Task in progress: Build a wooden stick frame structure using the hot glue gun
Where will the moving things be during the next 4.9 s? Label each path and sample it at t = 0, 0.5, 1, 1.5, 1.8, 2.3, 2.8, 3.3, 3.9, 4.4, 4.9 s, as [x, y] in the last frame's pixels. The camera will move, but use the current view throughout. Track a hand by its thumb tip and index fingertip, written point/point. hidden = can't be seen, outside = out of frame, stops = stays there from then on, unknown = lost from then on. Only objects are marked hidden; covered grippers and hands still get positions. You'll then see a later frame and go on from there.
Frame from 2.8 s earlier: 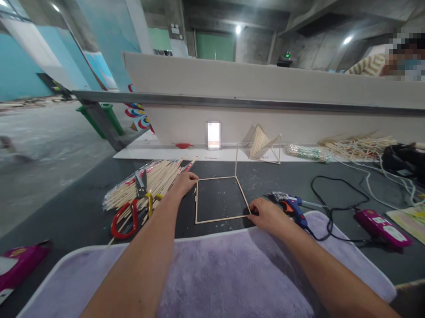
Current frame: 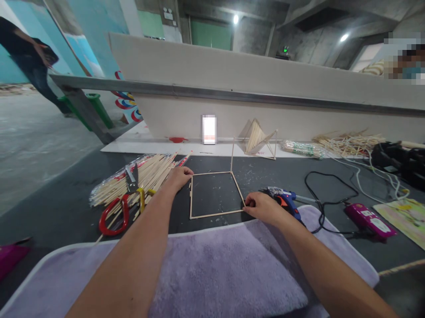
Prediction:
right hand: [246, 208]/[247, 207] [245, 209]/[248, 207] [245, 209]/[248, 208] [245, 209]/[247, 207] [244, 209]/[248, 208] [246, 204]/[248, 208] [252, 203]/[246, 206] [250, 208]/[246, 207] [247, 211]/[247, 208] [245, 202]/[245, 203] [205, 185]/[199, 176]

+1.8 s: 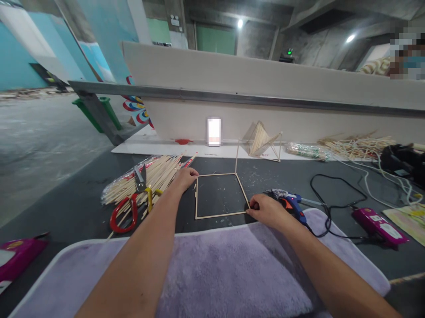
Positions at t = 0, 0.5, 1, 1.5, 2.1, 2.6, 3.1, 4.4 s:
left hand: [197, 178]/[198, 177] [197, 178]/[199, 177] [197, 178]/[198, 177] [197, 178]/[198, 177] [197, 178]/[198, 177] [196, 178]/[198, 177] [195, 179]/[198, 177] [189, 188]/[192, 186]
right hand: [249, 211]/[252, 209] [251, 205]/[252, 210] [256, 205]/[251, 207] [254, 210]/[251, 208] [252, 212]/[252, 209] [250, 203]/[249, 204] [210, 186]/[205, 177] [213, 186]/[208, 176]

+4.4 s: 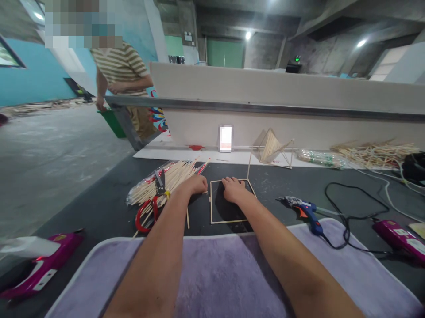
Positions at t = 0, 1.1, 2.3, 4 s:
left hand: [204, 192]/[207, 190] [208, 184]/[212, 180] [209, 183]/[212, 182] unknown
right hand: [226, 190]/[222, 181] [243, 181]/[240, 176] [265, 217]/[266, 220] [269, 213]/[266, 216]

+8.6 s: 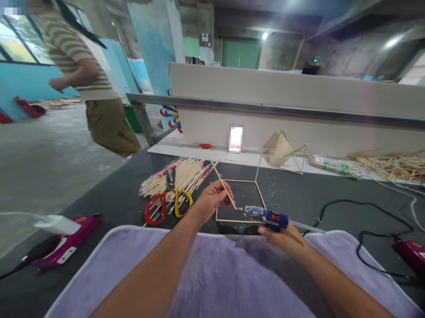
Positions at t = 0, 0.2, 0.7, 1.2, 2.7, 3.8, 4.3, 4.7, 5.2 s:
single wooden stick: [223, 184] [223, 185] [223, 184] [222, 184] [222, 190] stops
blue hot glue gun: hidden [268, 218] [268, 217] [268, 218] [297, 195] [294, 197] [294, 198] [293, 203] [291, 204]
left hand: [230, 192]/[229, 190] [229, 192]/[229, 190] [229, 192]/[229, 190] [227, 190]/[227, 188] [225, 204]/[226, 200] [224, 209]/[227, 206] [222, 210]/[225, 207] stops

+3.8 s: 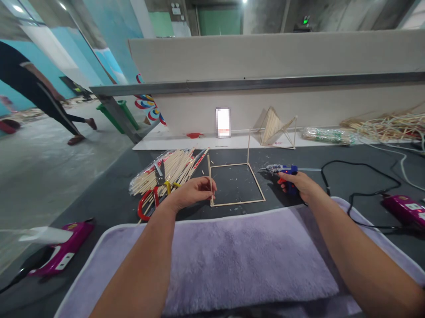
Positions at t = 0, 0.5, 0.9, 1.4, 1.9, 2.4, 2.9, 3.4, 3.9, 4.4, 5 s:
left hand: [214, 195]/[216, 191] [212, 196]/[214, 193] [212, 196]/[214, 194] [211, 198]/[215, 196] [209, 200]/[214, 197] [204, 205]/[207, 203] [207, 207]/[208, 205] stops
right hand: [279, 175]/[281, 178] [278, 176]/[280, 179] [289, 174]/[295, 185] [233, 198]/[231, 199] [209, 187]/[212, 179] [208, 192]/[210, 194] [210, 194]/[211, 197] stops

